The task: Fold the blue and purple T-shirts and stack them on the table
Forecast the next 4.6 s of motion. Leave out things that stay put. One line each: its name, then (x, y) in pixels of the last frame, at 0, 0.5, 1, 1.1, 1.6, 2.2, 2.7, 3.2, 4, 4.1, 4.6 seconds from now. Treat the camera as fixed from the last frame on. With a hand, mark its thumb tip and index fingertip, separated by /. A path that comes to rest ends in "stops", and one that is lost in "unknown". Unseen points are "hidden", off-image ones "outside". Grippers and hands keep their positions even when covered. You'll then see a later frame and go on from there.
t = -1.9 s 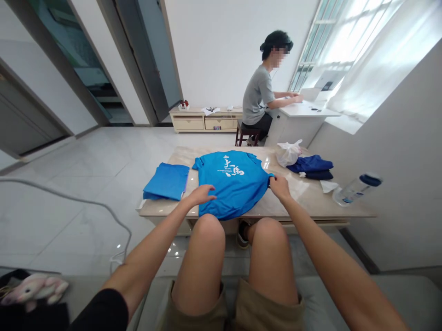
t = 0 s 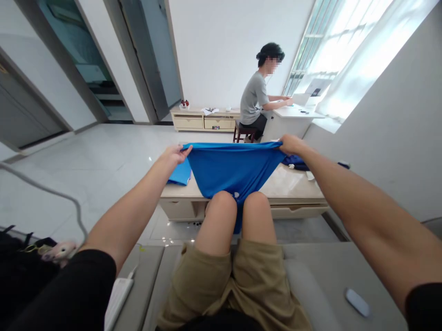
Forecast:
blue T-shirt with logos: (235, 169) (224, 140) (228, 175) (228, 175) (227, 172) (230, 164) (228, 157) (233, 174) (231, 170) (231, 168) (230, 165)
left hand: (181, 139)/(179, 133) (185, 155)/(187, 153) (202, 198)/(201, 202) (204, 197)/(202, 202) (200, 185)/(199, 187) (216, 166)/(217, 164) (214, 162)/(213, 164) (204, 186)/(201, 185) (219, 171)/(218, 166) (220, 168)/(218, 163) (219, 167)/(217, 162)

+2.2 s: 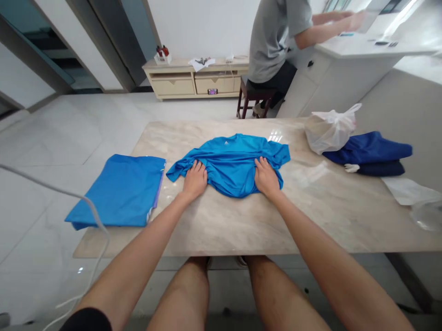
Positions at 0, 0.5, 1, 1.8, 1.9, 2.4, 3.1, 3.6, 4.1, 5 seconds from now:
blue T-shirt with logos: (231, 165) (229, 155) (240, 206) (235, 179) (234, 172) (233, 166) (235, 196) (239, 190) (241, 214) (238, 205)
left hand: (206, 171)/(208, 166) (201, 168)/(201, 170) (177, 240)/(170, 234) (213, 183)/(211, 170) (213, 175)/(211, 164) (212, 174)/(209, 162) (208, 229)/(205, 223) (209, 201)/(213, 190) (203, 229)/(202, 226) (210, 189)/(207, 192)
right hand: (256, 167)/(254, 159) (267, 166)/(259, 159) (314, 230)/(302, 228) (253, 182)/(255, 170) (250, 173)/(252, 162) (249, 170)/(250, 160) (272, 218)/(273, 220) (273, 198)/(270, 185) (284, 218)/(284, 224) (268, 187)/(268, 192)

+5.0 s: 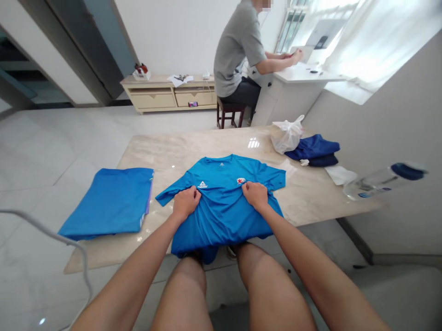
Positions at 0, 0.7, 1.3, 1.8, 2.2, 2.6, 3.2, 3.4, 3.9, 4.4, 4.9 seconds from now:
blue T-shirt with logos: (223, 202) (225, 201) (230, 211) (230, 209) (230, 213) (240, 215) (243, 209) (244, 208) (237, 213) (228, 216) (229, 214)
left hand: (198, 191)/(195, 194) (205, 209)/(204, 202) (180, 204)/(179, 198) (182, 201)/(175, 199) (189, 193)/(184, 193) (209, 210)/(202, 210) (247, 218)/(232, 219) (239, 219)/(229, 221) (201, 215)/(201, 211) (196, 214)/(193, 199) (196, 206)/(192, 200)

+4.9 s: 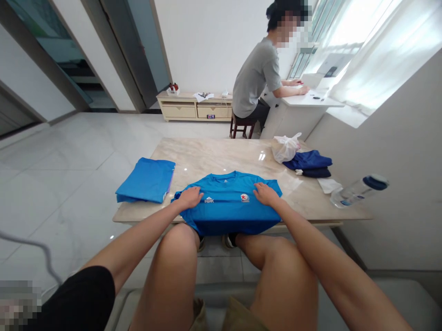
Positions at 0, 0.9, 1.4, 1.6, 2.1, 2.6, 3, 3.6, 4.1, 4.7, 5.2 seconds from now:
blue T-shirt with logos: (228, 204) (227, 196) (229, 203) (230, 200) (228, 193) (228, 190) stops
left hand: (203, 193)/(201, 189) (206, 183)/(206, 176) (199, 189)/(196, 181) (202, 179)/(197, 171) (203, 184)/(202, 174) (200, 228)/(203, 224) (185, 286)/(192, 253) (188, 274)/(197, 249) (167, 290)/(179, 265) (205, 286)/(214, 262) (195, 203)/(197, 196)
right hand: (254, 191)/(254, 186) (245, 185)/(248, 176) (256, 191)/(260, 185) (254, 181)/(260, 176) (246, 183)/(251, 175) (274, 210)/(272, 213) (255, 280)/(267, 247) (257, 291)/(277, 271) (248, 292)/(264, 271) (235, 287)/(254, 260) (254, 206)/(253, 197)

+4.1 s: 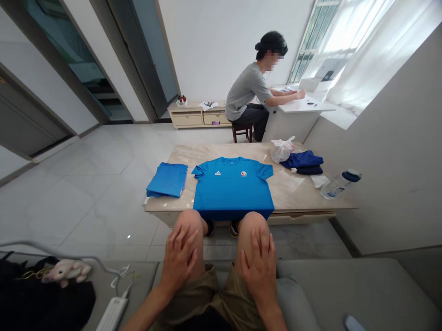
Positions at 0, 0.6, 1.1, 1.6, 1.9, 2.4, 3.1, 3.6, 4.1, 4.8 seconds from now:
blue T-shirt with logos: (232, 186) (232, 186) (232, 186) (231, 185) (230, 171) (231, 173) (232, 176) (232, 176) (230, 182) (230, 181)
left hand: (191, 249)/(198, 232) (216, 247)/(220, 230) (205, 197)/(207, 192) (212, 173)/(210, 166) (213, 167)/(210, 161) (201, 202)/(202, 195) (195, 200)/(196, 201) (197, 204)/(195, 204) (192, 215)/(191, 216) (209, 195)/(208, 189)
right hand: (244, 250)/(253, 233) (236, 247)/(247, 228) (252, 199)/(252, 192) (245, 172)/(250, 167) (243, 163)/(247, 159) (263, 205)/(262, 198) (274, 204)/(272, 205) (270, 205)/(276, 207) (273, 213)/(276, 216) (256, 195)/(260, 187)

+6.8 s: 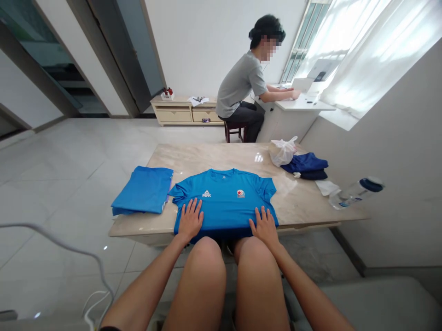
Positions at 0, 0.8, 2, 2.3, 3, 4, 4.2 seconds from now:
left hand: (201, 212)/(202, 201) (194, 208)/(198, 198) (194, 207)/(194, 196) (194, 208)/(195, 195) stops
right hand: (252, 219)/(256, 208) (254, 207)/(255, 214) (255, 207)/(256, 213) (255, 207)/(257, 213) (256, 208)/(257, 214) (271, 200)/(277, 204) (283, 208)/(288, 212)

